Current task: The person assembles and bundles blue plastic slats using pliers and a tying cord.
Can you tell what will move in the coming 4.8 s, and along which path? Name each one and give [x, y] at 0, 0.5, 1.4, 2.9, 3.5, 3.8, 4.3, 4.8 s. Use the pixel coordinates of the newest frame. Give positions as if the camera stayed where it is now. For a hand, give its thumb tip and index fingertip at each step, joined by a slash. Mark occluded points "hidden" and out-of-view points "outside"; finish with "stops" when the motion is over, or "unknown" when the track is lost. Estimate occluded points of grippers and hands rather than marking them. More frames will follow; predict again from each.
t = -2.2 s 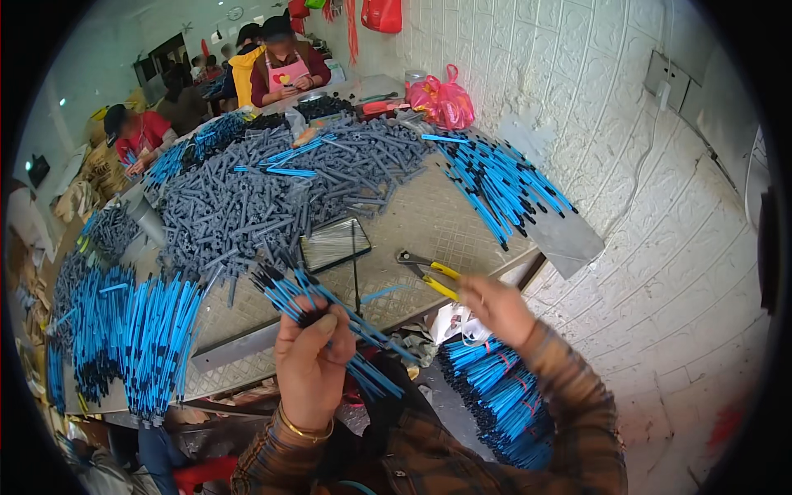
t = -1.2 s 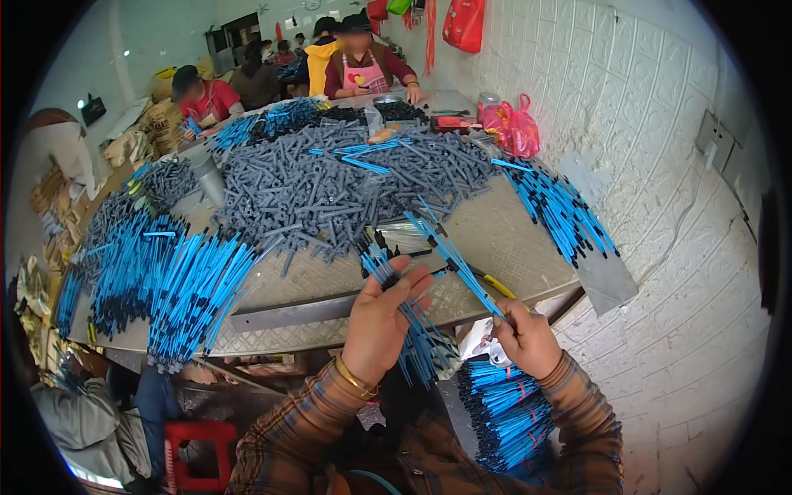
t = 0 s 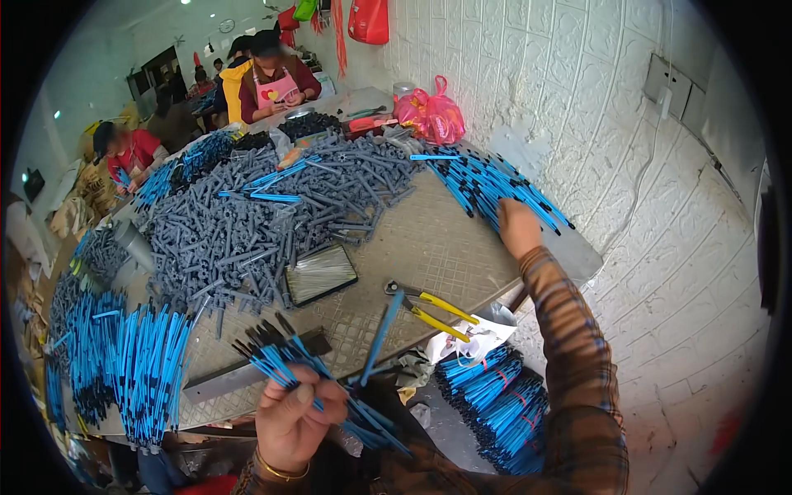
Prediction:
bundle of blue slats with black tips: [316, 386] [315, 396] [286, 406] [246, 395] [245, 390] [241, 385] [264, 401] [234, 448]
left hand: [292, 391]/[297, 373] [323, 408]/[334, 376] [271, 415]/[277, 406] [251, 386]/[243, 377] [258, 376]/[240, 368] [269, 378]/[249, 369] [253, 397]/[247, 386] [230, 469]/[233, 452]
right hand: [494, 215]/[496, 209] [499, 203]/[504, 207] [447, 273]/[450, 271] [398, 425]/[389, 416] [380, 445]/[373, 436] [378, 451]/[368, 443] [376, 424]/[367, 405] [349, 461]/[323, 434]

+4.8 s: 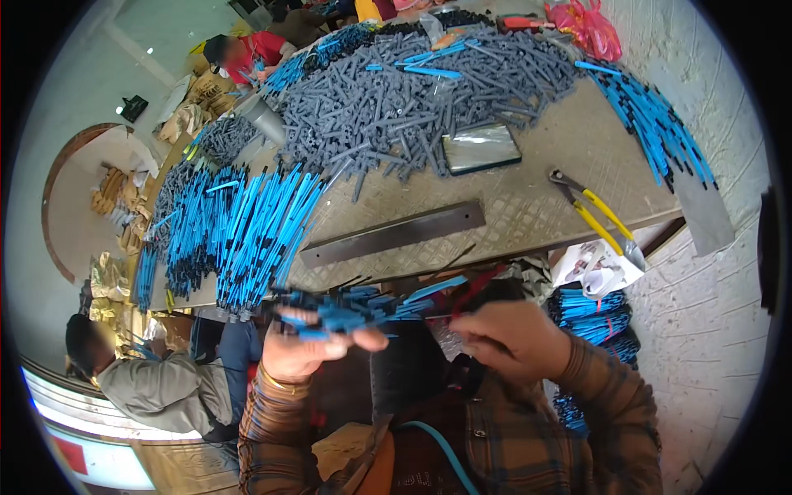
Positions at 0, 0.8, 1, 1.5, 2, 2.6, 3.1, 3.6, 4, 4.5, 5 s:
bundle of blue slats with black tips: [353, 309] [344, 394] [341, 392] [338, 394] [317, 385] [330, 382] [362, 296] [362, 279] [360, 272] [363, 273] [367, 274]
thin metal pin: hidden hidden hidden hidden hidden hidden hidden [472, 136] [362, 252] [357, 259] [359, 259]
left hand: [337, 336]/[350, 315] [300, 348]/[330, 343] [307, 349]/[338, 352] [319, 353]/[349, 370] [331, 370]/[351, 393] [330, 362]/[365, 387] [376, 337]/[390, 305] [381, 302]/[388, 283] [379, 288]/[384, 273] [382, 290]/[387, 277] [385, 292]/[391, 278]
right hand: [471, 356]/[455, 317] [373, 391]/[334, 345] [381, 394]/[343, 351] [373, 403]/[344, 345] [412, 374]/[381, 338] [389, 367]/[350, 331] [475, 145]/[476, 139] [484, 140]/[484, 137] [394, 242]/[382, 235] [391, 257]/[374, 248] [382, 262]/[386, 251]

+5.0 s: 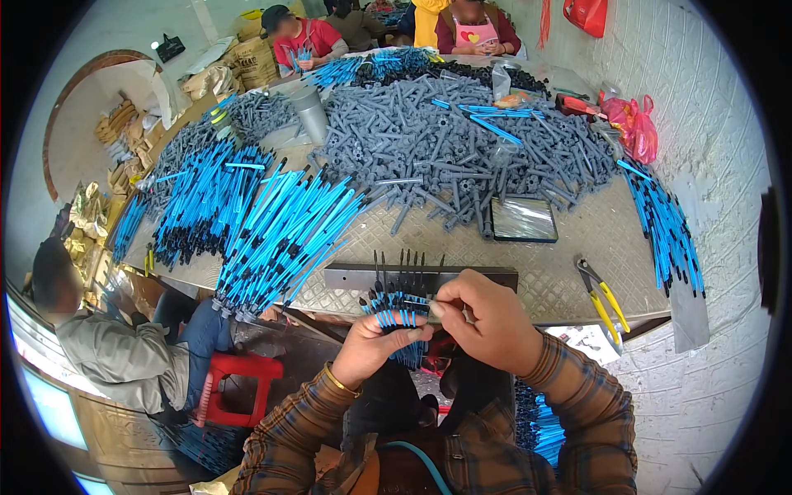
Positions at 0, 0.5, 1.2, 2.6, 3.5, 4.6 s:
thin metal pin: [416, 303] [411, 311] [405, 325] [405, 320] [406, 332] [400, 338]
left hand: [415, 334]/[424, 321] [420, 340]/[430, 327] [422, 349]/[434, 335] [417, 343]/[428, 335] [416, 348]/[427, 342] [416, 353]/[429, 345]
right hand: [440, 312]/[445, 302] [431, 317]/[436, 307] [427, 328]/[428, 318] [466, 315]/[456, 301] [459, 326]/[451, 313] [441, 331]/[426, 307]

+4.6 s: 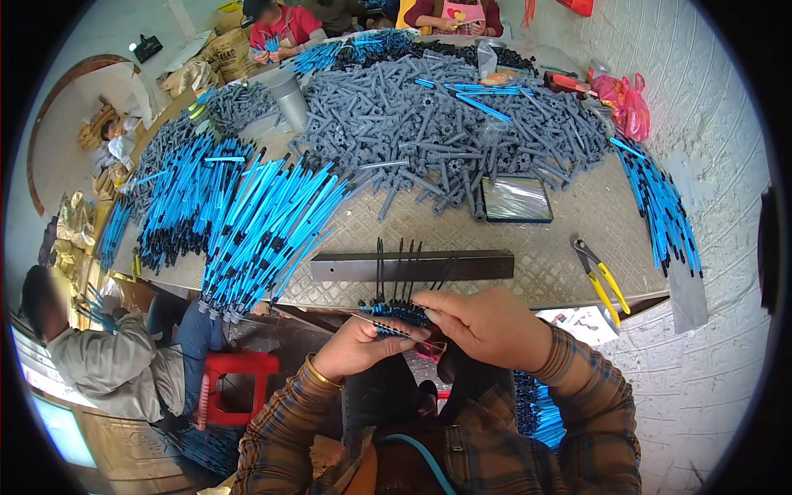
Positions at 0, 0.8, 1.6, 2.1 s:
right hand: [436, 323]/[419, 297] [429, 315]/[419, 300] [421, 318]/[412, 305] [418, 318]/[407, 304]

